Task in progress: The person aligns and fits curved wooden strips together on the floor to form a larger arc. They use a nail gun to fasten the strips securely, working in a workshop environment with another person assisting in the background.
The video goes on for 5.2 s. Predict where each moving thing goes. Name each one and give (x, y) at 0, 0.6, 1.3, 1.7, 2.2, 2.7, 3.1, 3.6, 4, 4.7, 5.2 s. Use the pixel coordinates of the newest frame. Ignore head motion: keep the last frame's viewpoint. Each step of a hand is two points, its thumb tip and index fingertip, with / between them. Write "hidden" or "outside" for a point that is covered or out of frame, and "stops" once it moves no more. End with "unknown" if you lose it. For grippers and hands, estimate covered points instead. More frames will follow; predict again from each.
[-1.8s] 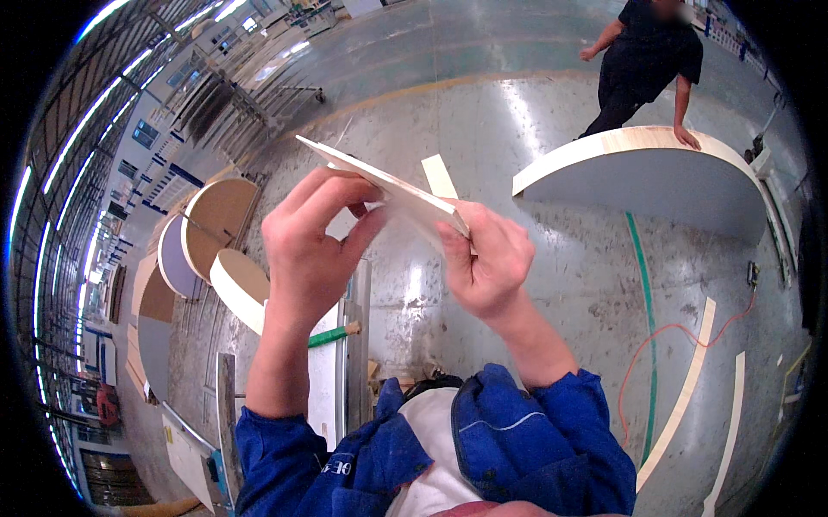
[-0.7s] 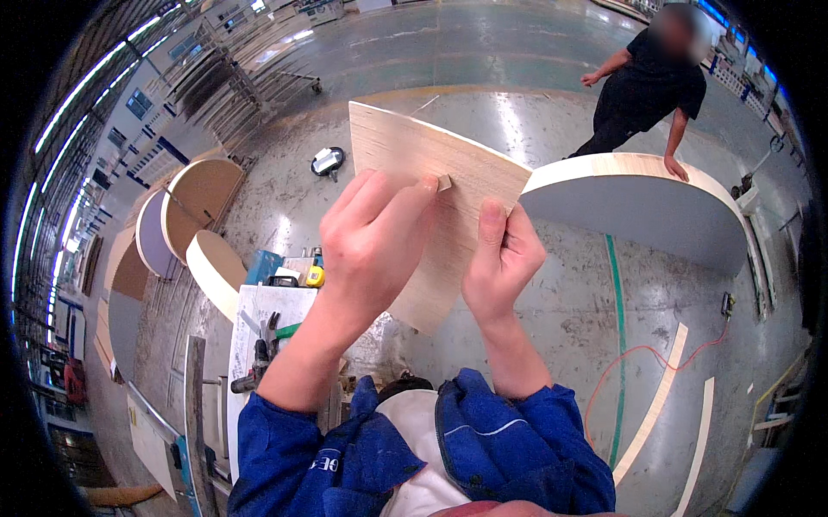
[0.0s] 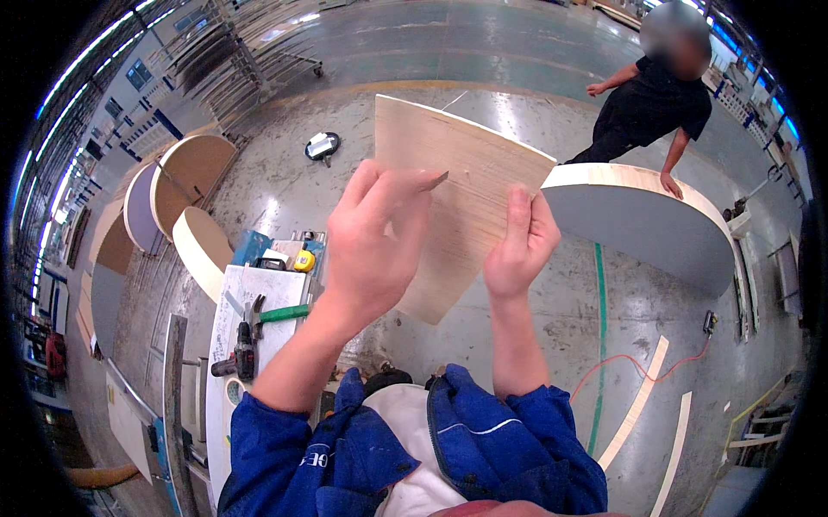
short wide plywood strip: (453, 213) (457, 208) (451, 181) (456, 172) (446, 172) (447, 184) (462, 205) (465, 214) (469, 214) (453, 180) (452, 160)
small dark scraper blade: (440, 177) (455, 154) hidden hidden hidden hidden hidden hidden hidden hidden hidden
left hand: (419, 197)/(430, 179) (435, 179)/(441, 150) (423, 169)/(435, 151) (427, 169)/(430, 153) (409, 176)/(407, 162) (413, 190)/(391, 170) (404, 192)/(396, 179) (410, 197)/(404, 191) (409, 198)/(410, 199) (421, 194)/(424, 185) (432, 179)/(432, 177)
right hand: (521, 190)/(499, 187) (506, 188)/(484, 188) (485, 188)/(480, 188) (480, 192)/(482, 180) (448, 222)/(472, 185) (424, 236)/(456, 194) (422, 230)/(450, 197) (431, 226)/(454, 197) (434, 229)/(455, 200) (454, 218)/(469, 191) (466, 204)/(479, 182)

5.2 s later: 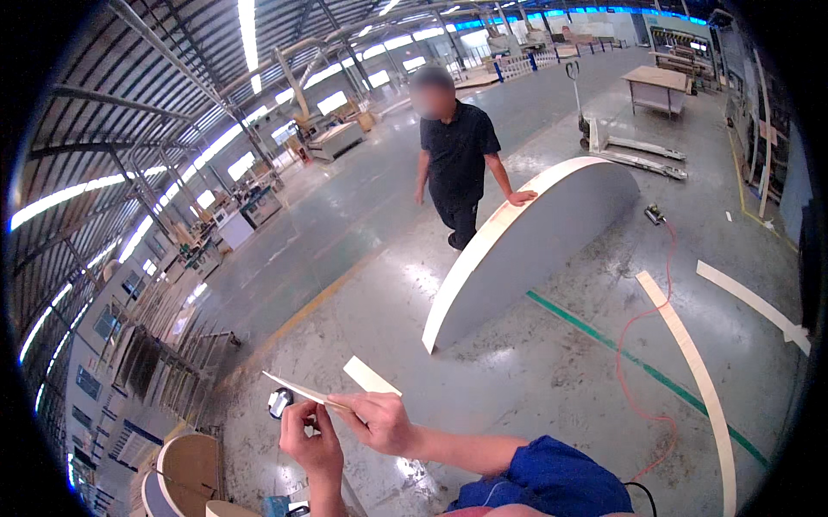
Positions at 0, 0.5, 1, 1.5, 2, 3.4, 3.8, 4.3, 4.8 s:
short wide plywood strip: (310, 393) (310, 364) (294, 336) (290, 327) (293, 314) (315, 348) (316, 332) (355, 332) (354, 326)
small dark scraper blade: hidden hidden (288, 351) (282, 337) (282, 326) (305, 341) (247, 334) hidden hidden
left hand: (317, 405)/(315, 405) (319, 375)/(322, 376) (298, 347)/(303, 345) (292, 333)/(294, 331) (295, 317)/(296, 318) (304, 345)/(304, 348) (261, 335)/(258, 341) (305, 423)/(306, 417) (331, 512)/(324, 512)
right hand: (340, 408)/(333, 392) (343, 382)/(329, 369) (314, 347)/(306, 339) (309, 344)/(295, 329) (311, 326)/(302, 313) (330, 354)/(313, 347) (336, 327)/(330, 322) (349, 281)/(348, 282) (351, 295)/(353, 299)

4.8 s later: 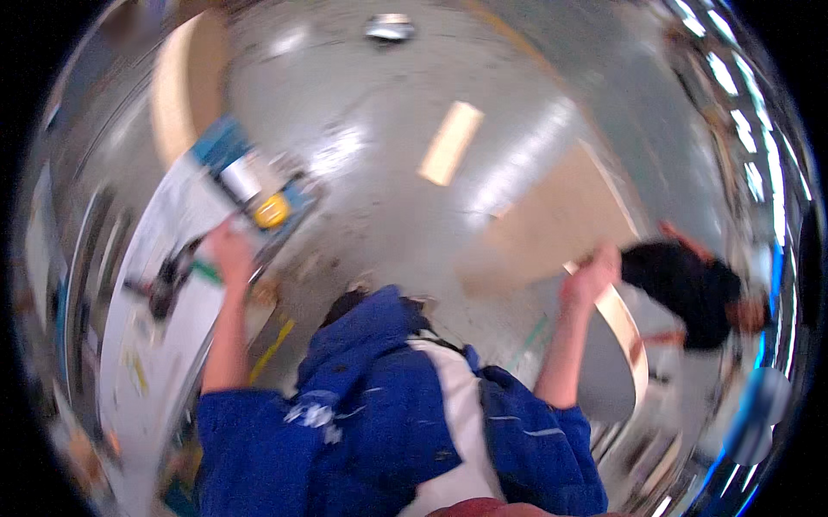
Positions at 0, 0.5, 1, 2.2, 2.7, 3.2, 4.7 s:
short wide plywood strip: (556, 230) (580, 221) (632, 274) (574, 208) (556, 217) (547, 241) (556, 249)
left hand: (241, 232)/(237, 218) (373, 176)/(376, 163) (649, 243)/(647, 204) (568, 138)/(562, 138) (575, 141)/(564, 144) (501, 161)/(495, 164) (548, 266)/(571, 256)
right hand: (606, 243)/(597, 235) (616, 257)/(607, 246) (605, 288)/(632, 286) (579, 297)/(575, 309) (559, 283)/(550, 286) (580, 296)/(579, 298) (583, 282)/(584, 283)

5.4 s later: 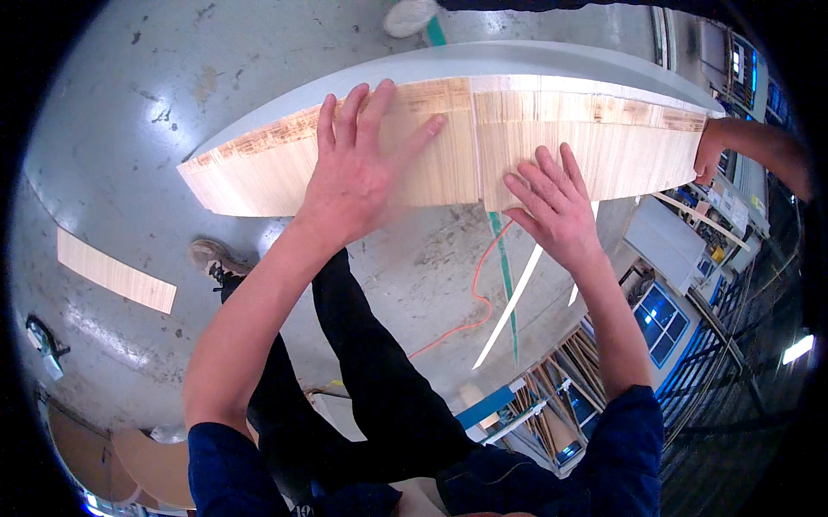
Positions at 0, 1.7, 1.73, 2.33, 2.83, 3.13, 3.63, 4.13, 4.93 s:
short wide plywood strip: (330, 155) (330, 158) (330, 158) (318, 163) (315, 161) (315, 162) (325, 161) (356, 151) (350, 148)
left hand: (399, 193)/(440, 119) (400, 197)/(450, 129) (400, 197)/(449, 129) (404, 197)/(451, 124) (402, 195)/(449, 122) (403, 196)/(451, 124) (427, 203)/(463, 116) (423, 195)/(462, 111) (421, 194)/(452, 110)
right hand: (516, 212)/(508, 177) (509, 202)/(501, 173) (508, 203)/(501, 173) (485, 203)/(485, 172) (482, 205)/(473, 178) (482, 205)/(475, 176) (494, 208)/(515, 175) (454, 204)/(467, 195) (458, 202)/(453, 204)

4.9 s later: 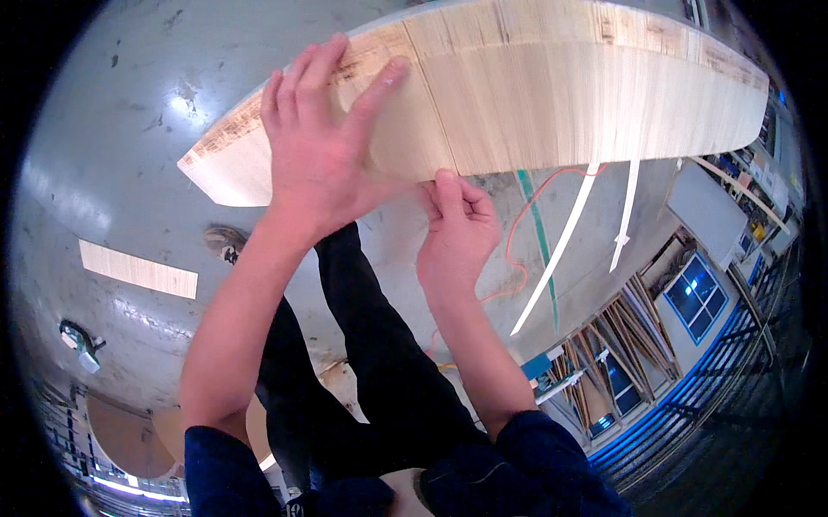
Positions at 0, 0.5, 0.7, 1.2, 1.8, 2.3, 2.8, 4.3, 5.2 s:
short wide plywood strip: (304, 129) (282, 141) (277, 147) (284, 149) (284, 148) (294, 138) (255, 158) (244, 104) (255, 114)
left hand: (401, 169)/(407, 64) (407, 177)/(417, 70) (408, 178)/(417, 70) (410, 183)/(421, 77) (415, 177)/(418, 73) (404, 175)/(404, 69) (434, 183)/(424, 66) (218, 159)/(208, 155) (215, 164)/(208, 161)
right hand: (449, 175)/(445, 178) (462, 194)/(470, 190) (515, 149)/(544, 108) (495, 109)/(495, 38) (470, 119)/(442, 65) (462, 114)/(433, 68) (486, 141)/(445, 99) (558, 43)/outside (539, 56)/(511, 1)

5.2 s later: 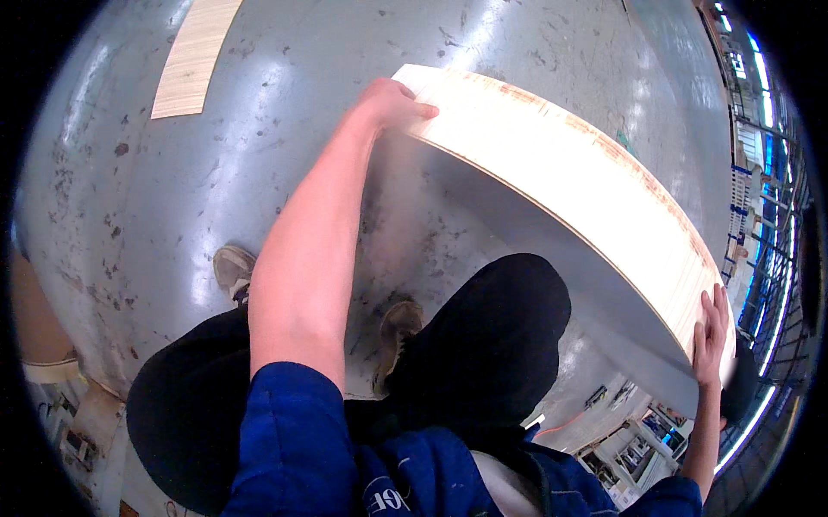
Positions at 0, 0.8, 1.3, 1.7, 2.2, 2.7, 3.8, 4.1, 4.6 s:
short wide plywood strip: (576, 174) (573, 172) (584, 182) (594, 195) (602, 206) (591, 175) (585, 167) stops
left hand: (433, 116)/(411, 104) (427, 95)/(401, 95) (418, 82)/(394, 82) (403, 74)/(374, 71) (409, 92)/(383, 91) (444, 103)/(412, 97) (444, 106)/(420, 99) (436, 108)/(418, 99) (423, 108)/(407, 100)
right hand: (700, 321)/(706, 292) (696, 322)/(700, 295) (697, 272)/(710, 258) (702, 253)/(701, 248) (703, 257)/(703, 248) (728, 274)/(727, 268) (725, 264)/(723, 260) (721, 264)/(718, 262) (720, 258)/(719, 256)

